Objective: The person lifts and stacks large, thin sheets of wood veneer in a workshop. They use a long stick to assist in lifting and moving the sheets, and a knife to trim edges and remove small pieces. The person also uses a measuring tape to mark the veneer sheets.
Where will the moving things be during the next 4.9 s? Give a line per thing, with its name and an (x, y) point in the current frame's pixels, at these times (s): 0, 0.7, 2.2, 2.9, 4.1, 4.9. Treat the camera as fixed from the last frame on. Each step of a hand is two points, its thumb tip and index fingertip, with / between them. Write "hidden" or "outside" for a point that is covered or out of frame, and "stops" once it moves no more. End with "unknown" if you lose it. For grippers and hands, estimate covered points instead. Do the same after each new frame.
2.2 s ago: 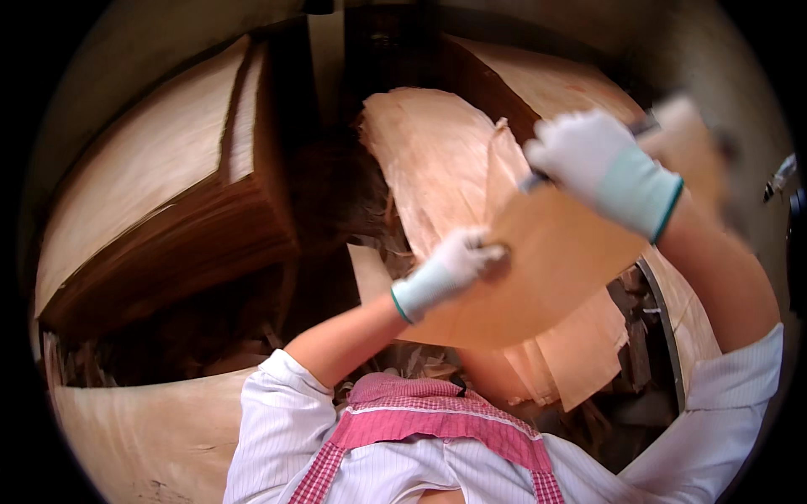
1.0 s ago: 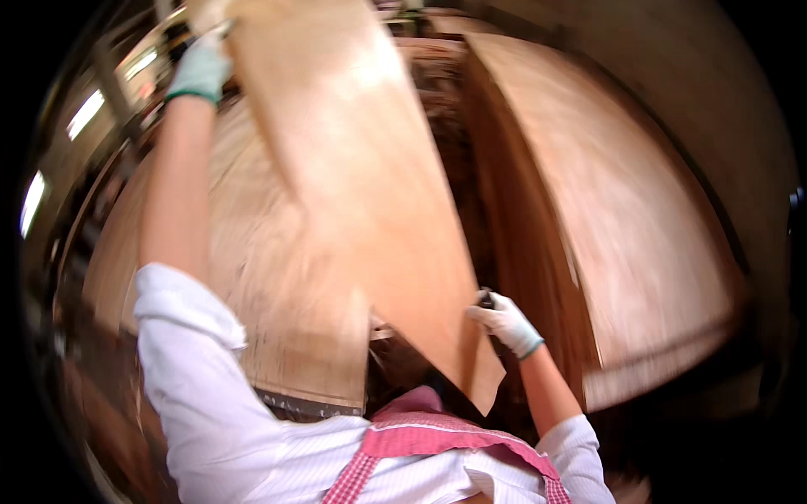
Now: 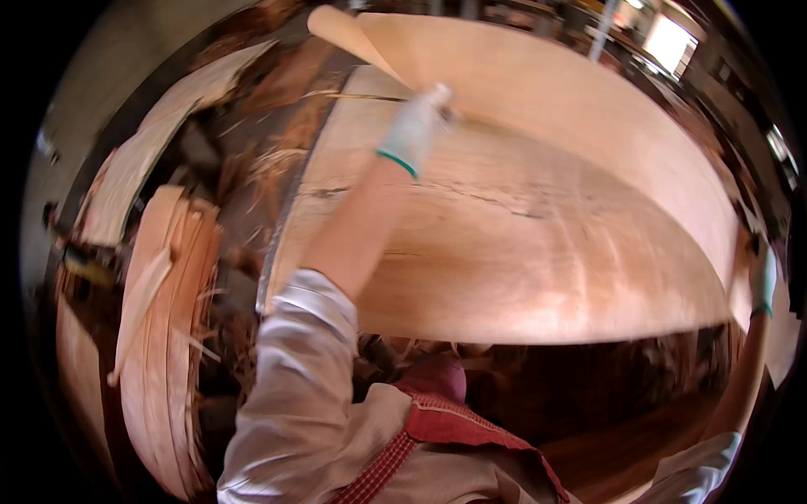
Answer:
long pinkish veneer sheet: (555, 107) (475, 198) (517, 206) (504, 185) (469, 201) (511, 200)
small dark knife: (754, 244) (607, 181) (574, 193) (590, 186) (578, 229) (568, 226)
left hand: (444, 86)/(450, 89) (396, 214)/(401, 214) (472, 209)/(464, 194) (409, 156)/(408, 154) (417, 214)/(419, 201) (401, 222)/(403, 209)
right hand: (754, 253)/(758, 237) (604, 182)/(604, 177) (572, 199)/(575, 193) (587, 184)/(589, 180) (578, 229)/(578, 225) (571, 230)/(571, 222)

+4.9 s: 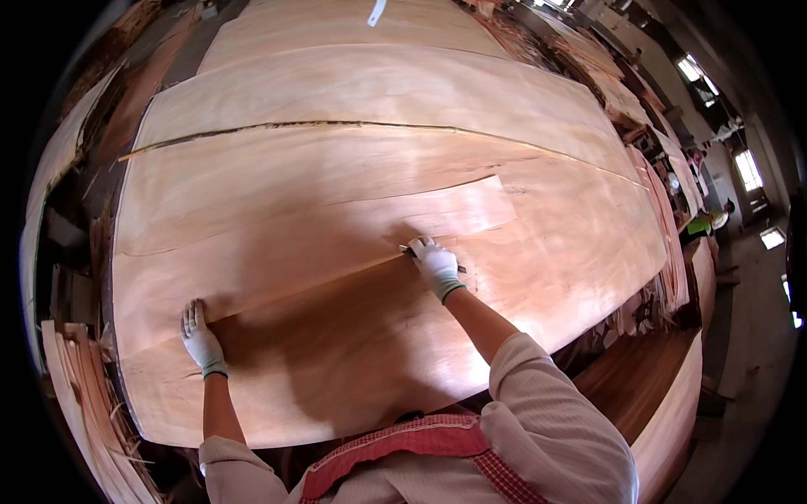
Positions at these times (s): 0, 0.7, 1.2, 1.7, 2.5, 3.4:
long pinkish veneer sheet: (315, 246) (266, 253) (265, 255) (234, 261) (219, 276) (219, 276)
small dark knife: (411, 252) (421, 249) (379, 222) (251, 236) (193, 252) (370, 204)
left hand: (199, 322)/(197, 301) (210, 317)/(203, 301) (186, 295)/(181, 284) (127, 276)/(122, 267) (118, 283)/(109, 276) (302, 240)/(299, 219)
right hand: (415, 257)/(414, 246) (422, 250)/(418, 243) (373, 231)/(372, 228) (252, 245)/(256, 232) (198, 256)/(203, 247) (382, 208)/(383, 205)

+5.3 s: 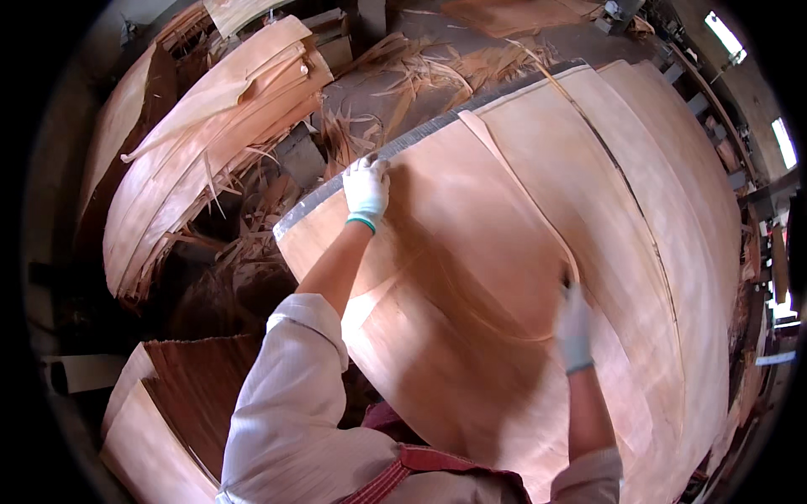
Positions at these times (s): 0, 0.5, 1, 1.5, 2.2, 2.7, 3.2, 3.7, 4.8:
small dark knife: (566, 280) (381, 174) (479, 282) (581, 389) (615, 428) (655, 451) (645, 450) (621, 491) (555, 463)
thin curled veneer strip: (555, 233) (555, 233) (555, 233) (572, 302) (600, 248) (600, 248) (600, 248) (600, 248) (497, 321)
thin wavy veneer strip: hidden hidden hidden hidden hidden hidden (599, 425) (596, 438) (563, 362)
left hand: (384, 174)/(386, 163) (375, 181)/(389, 170) (414, 188)/(417, 175) (491, 245)/(501, 225) (619, 393)/(628, 378) (620, 396)/(630, 383) (621, 397)/(631, 384) (627, 394)/(630, 379) (537, 466)/(546, 460)
right hand: (563, 296)/(569, 280) (384, 189)/(394, 186) (483, 294)/(490, 296) (584, 399)/(587, 397) (616, 436)/(617, 436) (646, 454)/(654, 449) (636, 451)/(643, 449) (615, 490)/(620, 487) (550, 467)/(555, 458)

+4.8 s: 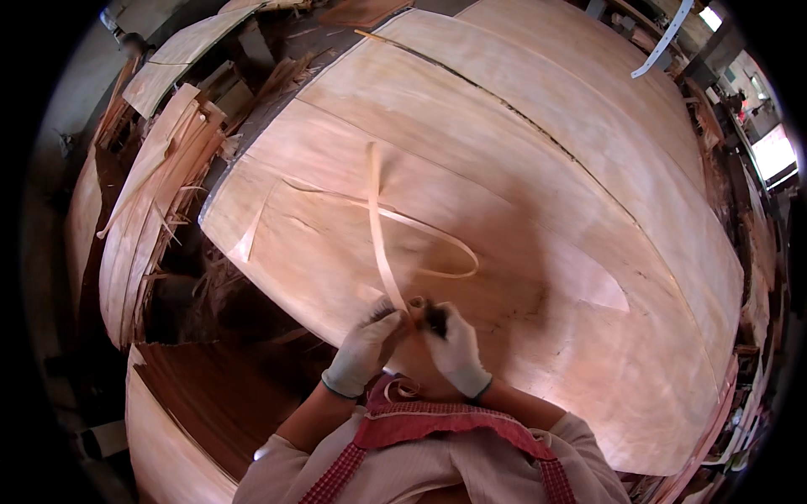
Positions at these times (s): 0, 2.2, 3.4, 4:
small dark knife: (434, 319) (653, 323) (605, 369) (640, 350)
thin wavy veneer strip: (435, 232) (599, 353) stops
short white tape strip: (659, 47) hidden (614, 332) (627, 312)
right hand: (428, 323)/(430, 312) (646, 321)/(659, 308) (605, 356)/(600, 359) (636, 343)/(632, 348)

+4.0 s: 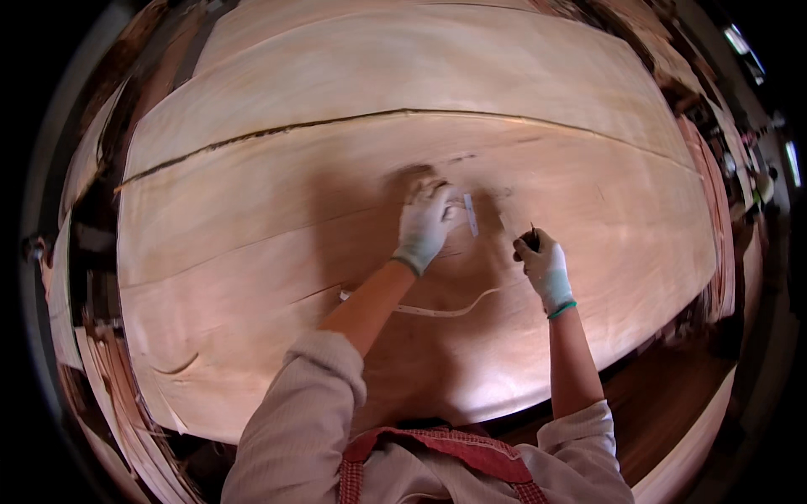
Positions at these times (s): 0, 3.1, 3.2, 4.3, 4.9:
small dark knife: (531, 241) hidden outside (328, 442) (321, 425)
long white tape strip: hidden outside outside (309, 475) (319, 480)
left hand: (453, 214)/(446, 188) (304, 456)/(297, 439) (305, 454)/(300, 437) (300, 430)/(297, 426) (297, 437)/(303, 431)
right hand: (517, 239)/(518, 246) outside outside (319, 437)/(319, 434) (309, 424)/(321, 419)

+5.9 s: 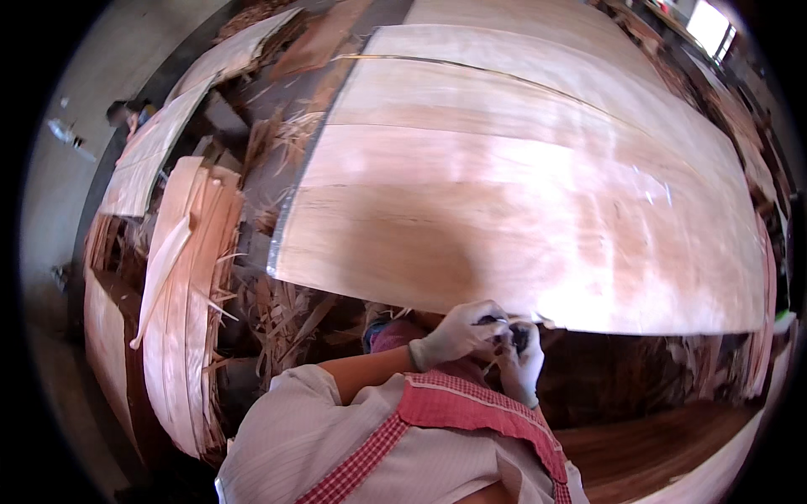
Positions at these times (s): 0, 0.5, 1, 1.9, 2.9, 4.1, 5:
small dark knife: (518, 338) (354, 276) (331, 232) (352, 245) (472, 190) (520, 155) (431, 281)
long white tape strip: (507, 323) (339, 214) (335, 174) (331, 166) (339, 142) stops
left hand: (499, 323)/(503, 320) (334, 174)/(333, 175) (346, 125)/(346, 124) (329, 207)/(334, 184) (450, 203)/(457, 189) (496, 154)/(508, 146) (336, 159)/(341, 148)
right hand: (505, 330)/(508, 328) (351, 275)/(355, 268) (323, 227)/(323, 234) (351, 242)/(355, 246) (466, 196)/(474, 200) (511, 154)/(516, 162) (421, 269)/(420, 276)

